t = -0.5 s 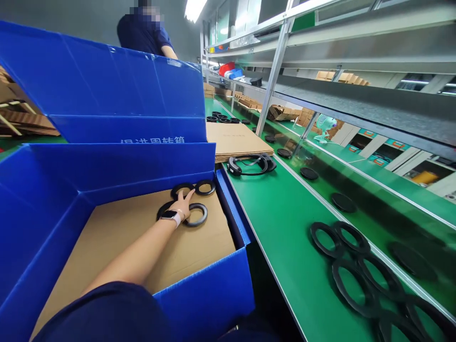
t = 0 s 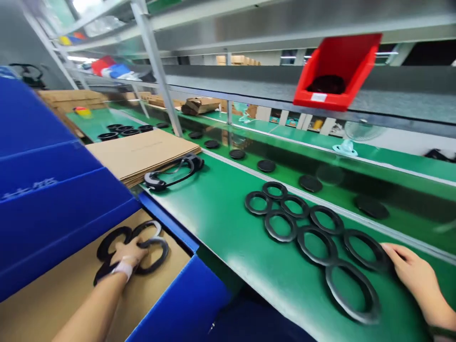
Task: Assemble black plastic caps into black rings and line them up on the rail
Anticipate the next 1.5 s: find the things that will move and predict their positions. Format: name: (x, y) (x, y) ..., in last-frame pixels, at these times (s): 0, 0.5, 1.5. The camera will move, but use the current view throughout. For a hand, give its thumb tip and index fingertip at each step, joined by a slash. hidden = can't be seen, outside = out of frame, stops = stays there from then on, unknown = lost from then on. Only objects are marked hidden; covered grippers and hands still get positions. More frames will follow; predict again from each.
bunch of black plastic rings: (133, 251) (170, 222) (265, 236)
left hand: (149, 247)/(143, 246) (172, 223)/(173, 218) (295, 255)/(294, 228)

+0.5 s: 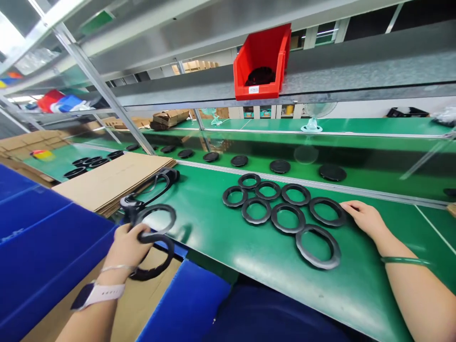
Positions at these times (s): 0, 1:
bunch of black plastic rings: (148, 237) (238, 224)
left hand: (152, 239)/(152, 233) (268, 233)/(264, 210)

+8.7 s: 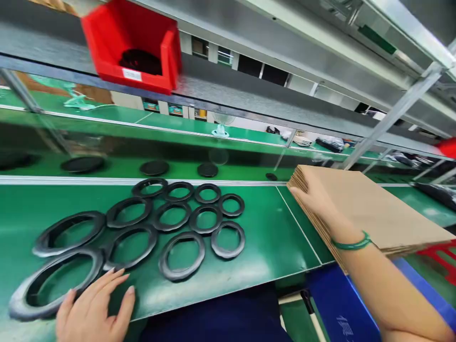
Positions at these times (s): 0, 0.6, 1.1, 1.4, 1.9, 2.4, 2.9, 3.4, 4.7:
black plastic ring: (232, 205) (232, 205) (232, 200) (220, 211) (220, 216) (214, 217) stops
black plastic cap: (271, 177) (271, 177) (271, 177) (266, 176) (255, 180) (219, 209) stops
stack of brown cardboard sheets: (363, 211) (342, 207) stops
right hand: (292, 188)/(301, 167) (261, 186)/(262, 181) (267, 181)/(266, 177) (266, 175)/(265, 173) (256, 174)/(255, 174) (225, 202)/(222, 203) (226, 206)/(223, 204) (226, 208)/(223, 207) (224, 206)/(224, 212)

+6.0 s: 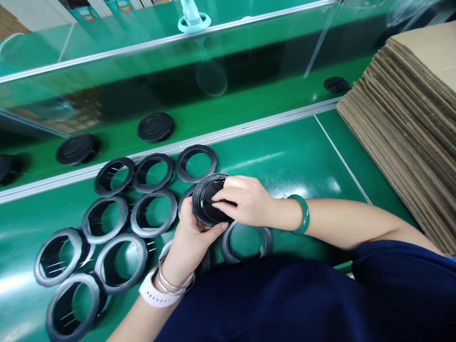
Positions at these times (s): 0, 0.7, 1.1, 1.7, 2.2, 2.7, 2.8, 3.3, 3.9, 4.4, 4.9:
black plastic ring: (214, 200) (211, 200) (212, 200) (210, 201) (206, 210) (208, 210) (204, 211) (206, 213) (243, 134) (242, 131) (218, 131)
black plastic ring: (197, 163) (197, 163) (197, 163) (197, 163) (197, 163) (197, 163) (197, 163) (197, 163) (196, 162) (196, 166) (211, 203)
black plastic cap: (215, 200) (212, 200) (213, 199) (210, 201) (206, 210) (208, 210) (204, 211) (206, 213) (243, 133) (242, 129) (218, 129)
left hand: (227, 223)/(208, 198) (226, 224)/(203, 198) (225, 224)/(204, 199) (225, 220)/(201, 196) (210, 216)/(202, 197) (209, 211)/(203, 199) (206, 211)/(201, 200) (206, 211)/(201, 200) (217, 170)/(208, 164) (186, 185)/(187, 165) (186, 208)/(205, 214)
right hand: (214, 201)/(215, 202) (217, 206)/(211, 207) (217, 205)/(211, 204) (214, 205)/(204, 194) (216, 188)/(214, 184) (217, 190)/(219, 187) (213, 200)/(215, 189) (215, 208)/(217, 190) (255, 124)/(251, 122) (256, 126)/(251, 122) (234, 130)/(232, 120)

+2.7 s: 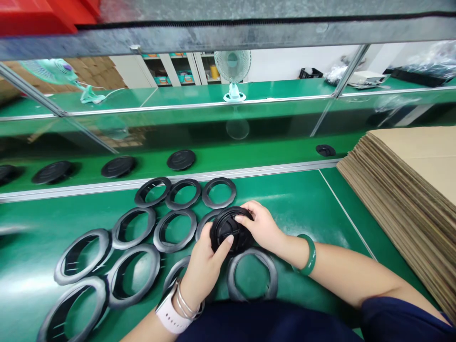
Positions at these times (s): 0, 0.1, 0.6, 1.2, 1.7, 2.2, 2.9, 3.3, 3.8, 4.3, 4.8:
black plastic ring: (232, 231) (230, 231) (230, 234) (264, 177) (264, 174) (246, 172) (226, 158) stops
black plastic ring: (219, 193) (219, 193) (219, 193) (220, 191) (221, 194) (228, 229) (237, 229) (238, 228) (230, 226) (228, 228) (226, 228)
black plastic cap: (232, 231) (230, 231) (230, 234) (264, 176) (264, 173) (246, 171) (226, 158) stops
black plastic cap: (326, 150) (326, 150) (326, 150) (326, 150) (326, 150) (326, 150) (313, 151) (310, 151) (285, 162) (231, 217) (236, 219)
left hand: (229, 235)/(224, 223) (227, 234)/(223, 224) (227, 234)/(223, 224) (239, 200)/(231, 194) (216, 208)/(219, 193) (215, 227)/(225, 237) (228, 238)/(231, 228) (234, 247)/(234, 237) (230, 241)/(225, 230) (233, 246)/(223, 231) (235, 246)/(224, 227)
right hand: (237, 217)/(239, 215) (234, 225)/(236, 216) (234, 233)/(237, 217) (272, 170)/(269, 168) (273, 171)/(269, 168) (257, 172)/(256, 164) unknown

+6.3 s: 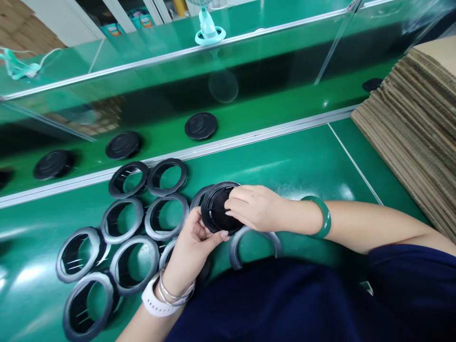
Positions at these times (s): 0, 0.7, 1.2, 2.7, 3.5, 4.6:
left hand: (229, 231)/(215, 213) (229, 230)/(215, 213) (231, 231)/(214, 219) (219, 222)/(217, 212) stops
right hand: (227, 212)/(230, 211) (225, 214)/(228, 210) (230, 213)/(218, 201) (227, 214)/(216, 206) (226, 215)/(216, 206) (230, 186)/(224, 177)

